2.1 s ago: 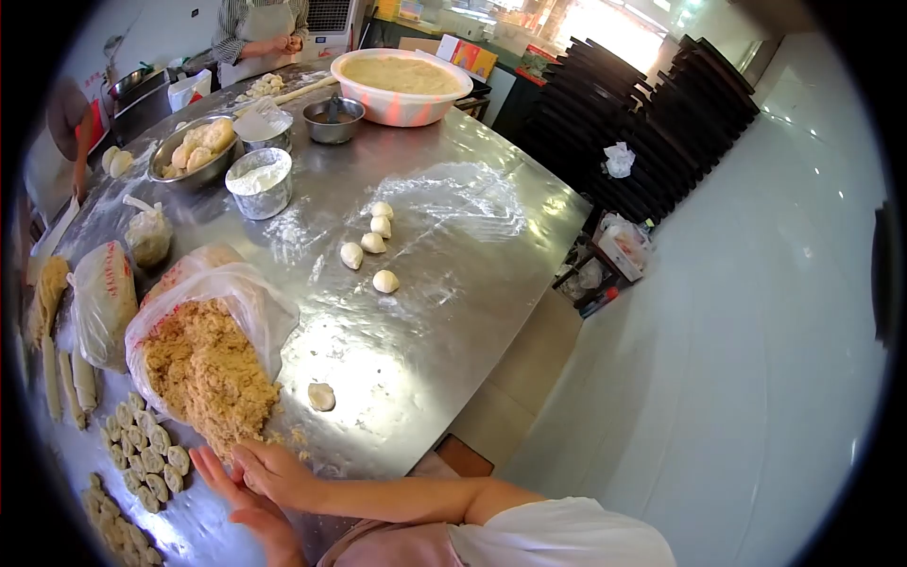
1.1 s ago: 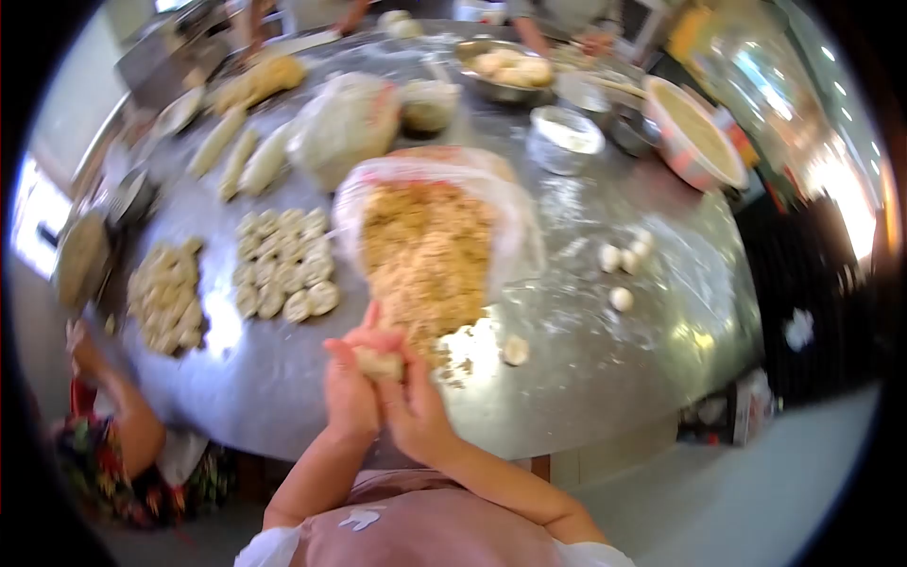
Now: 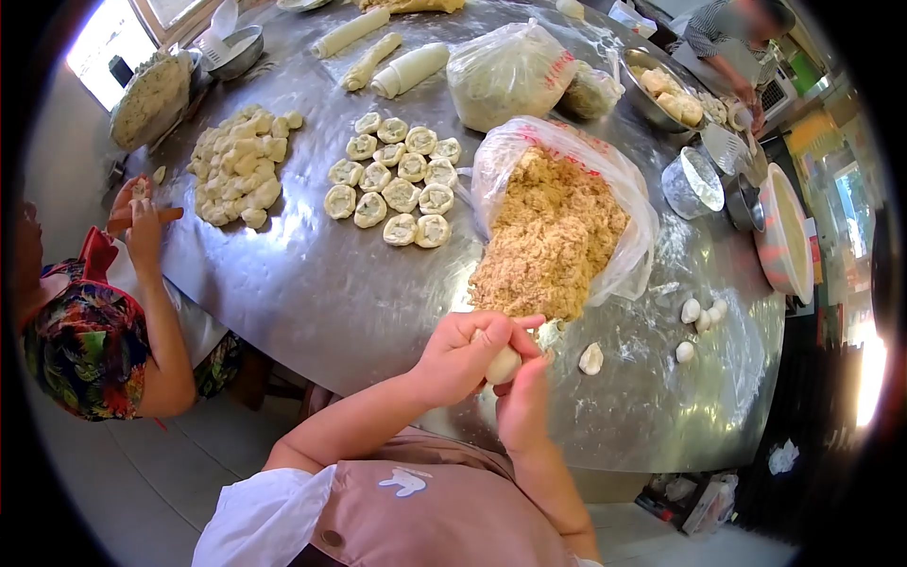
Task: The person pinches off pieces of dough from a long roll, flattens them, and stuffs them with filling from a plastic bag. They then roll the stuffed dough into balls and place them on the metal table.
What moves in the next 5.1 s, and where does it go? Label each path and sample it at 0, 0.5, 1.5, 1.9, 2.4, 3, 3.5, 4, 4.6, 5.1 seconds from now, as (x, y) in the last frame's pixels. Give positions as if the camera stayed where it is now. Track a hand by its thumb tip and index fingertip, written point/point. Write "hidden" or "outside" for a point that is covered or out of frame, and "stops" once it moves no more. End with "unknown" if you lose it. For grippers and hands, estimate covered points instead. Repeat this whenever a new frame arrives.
stuffed dough ball: (502, 364) (495, 350) (709, 293) (741, 276) stops
stuffed dough piece: hidden hidden (416, 260) (416, 260) (430, 277) (498, 329) (501, 328) (496, 324) (508, 363) (529, 343)
clump of brown filling: hidden hidden hidden hidden (530, 335) (547, 338) (519, 338) (497, 321) hidden hidden
left hand: (506, 324)/(533, 304) (502, 315)/(531, 332) (443, 337)/(449, 310) (388, 264)/(364, 241) (431, 282)/(418, 271) (509, 333)/(517, 322) (509, 327)/(516, 314) (498, 312)/(511, 302) (511, 352)/(525, 341) (520, 347)/(530, 317)
right hand: (548, 362)/(496, 329) (529, 357)/(497, 333) (684, 323)/(672, 316) (508, 344)/(522, 328) (534, 342)/(543, 328) (539, 347)/(542, 327) (517, 350)/(524, 331) (536, 343)/(556, 318) (500, 377)/(509, 331) (553, 330)/(542, 310)

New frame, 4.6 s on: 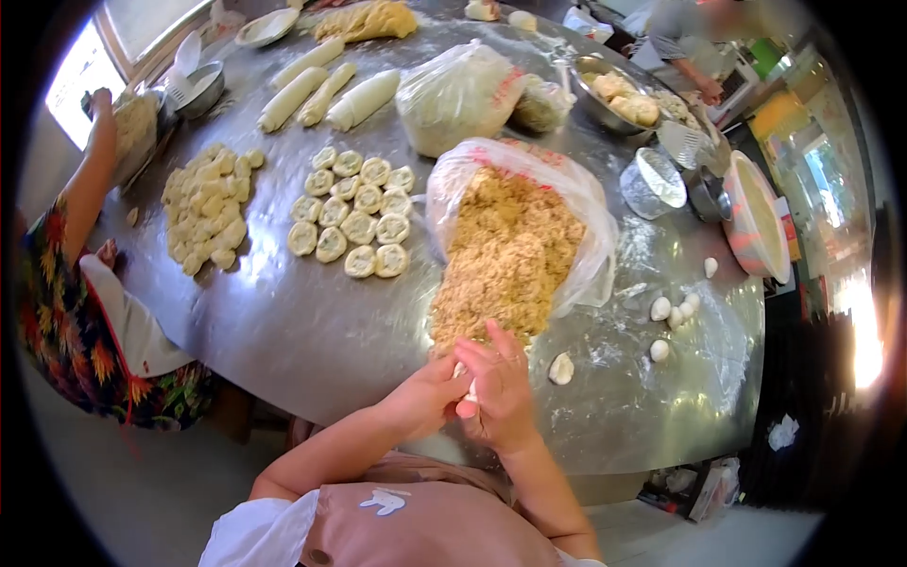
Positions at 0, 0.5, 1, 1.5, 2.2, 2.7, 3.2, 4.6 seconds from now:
stuffed dough piece: (466, 383) (479, 360) hidden hidden (470, 345) (460, 363) (473, 369) (674, 302)
left hand: (472, 372)/(487, 359) (481, 366)/(489, 336) (473, 376)/(493, 337) (488, 354)/(493, 316) (447, 314)/(468, 323) (444, 326)/(477, 333) (449, 343)/(481, 313) (423, 341)/(430, 328)
right hand: (458, 397)/(465, 352) (507, 347)/(496, 329) (487, 354)/(460, 334) (517, 329)/(517, 299) (465, 355)/(468, 325) (490, 353)/(452, 348) (507, 364)/(454, 358) (697, 357)/(676, 322)

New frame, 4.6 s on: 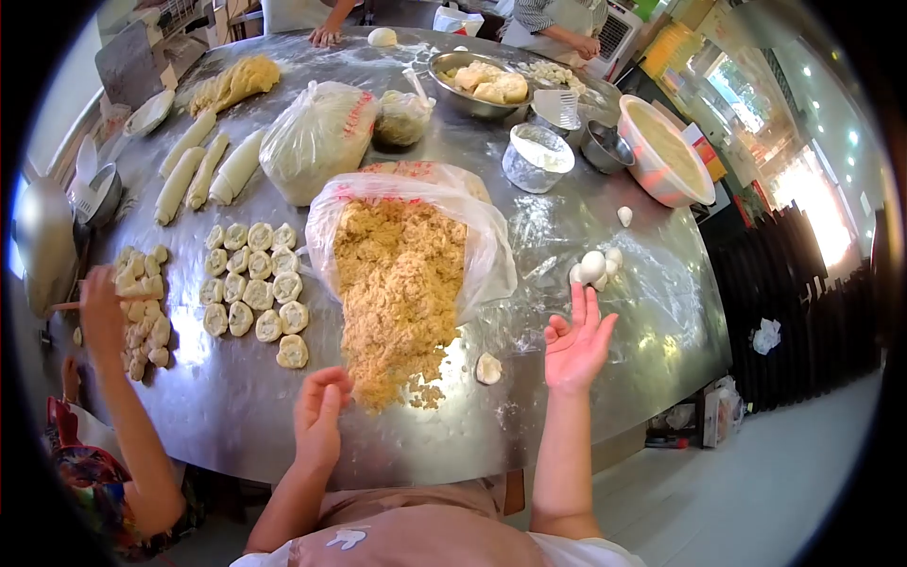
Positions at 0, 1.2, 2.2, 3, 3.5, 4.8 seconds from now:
stuffed dough piece: (592, 264) (621, 228) stops
stuffed dough piece: (292, 352) (309, 377) (368, 396) (363, 388) (374, 409) hidden
left hand: (333, 386)/(338, 371) (312, 379)/(313, 359) (356, 377)/(373, 365) (366, 382)/(383, 367) (375, 393)/(394, 377) (387, 410)/(385, 362)
right hand: (619, 316)/(587, 288) (400, 394)/(399, 380) (385, 388)/(389, 375) (382, 394)/(389, 377) (360, 446)/(375, 376) (409, 359)/(373, 363)

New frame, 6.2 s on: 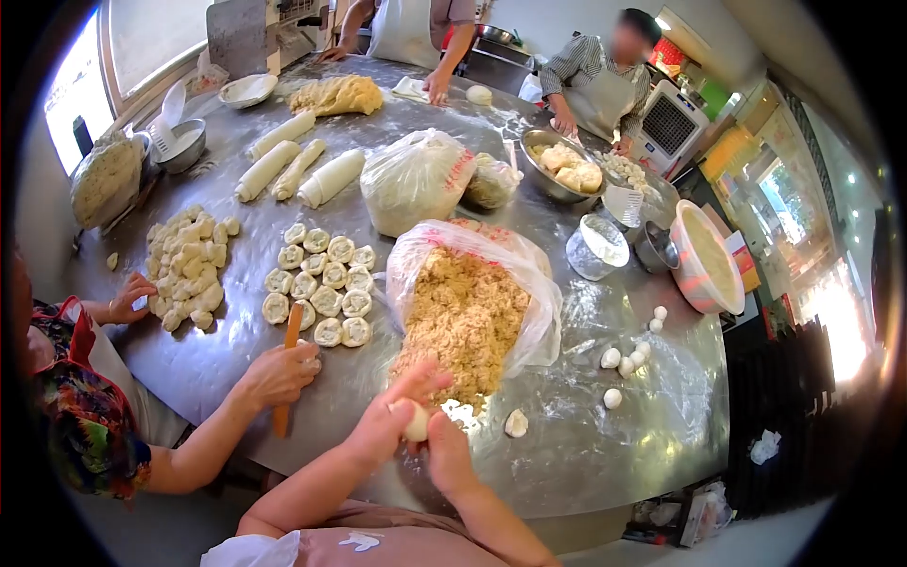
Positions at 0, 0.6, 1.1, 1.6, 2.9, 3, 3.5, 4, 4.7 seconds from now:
stuffed dough piece: (412, 421) (422, 434) (424, 430) (428, 424) (432, 429) (431, 434) (549, 403) (609, 303) (609, 303)
stuffed dough piece: hidden (348, 361) (348, 361) (348, 361) (348, 361) (348, 361) (348, 361) (363, 372) (388, 409)
left hand: (402, 383)/(438, 387) (425, 411)/(439, 397) (415, 405)/(438, 408) (417, 410)/(449, 392) (422, 400)/(457, 414) (428, 403)/(456, 416) (340, 368)/(318, 347) (369, 373)/(352, 361) (393, 398)/(405, 391)
right hand: (431, 417)/(408, 421) (449, 431)/(418, 413) (448, 437)/(425, 410) (442, 428)/(425, 412) (472, 412)/(420, 415) (466, 415)/(417, 411) (575, 402)/(544, 398) (488, 412)/(502, 395) (438, 418)/(442, 405)

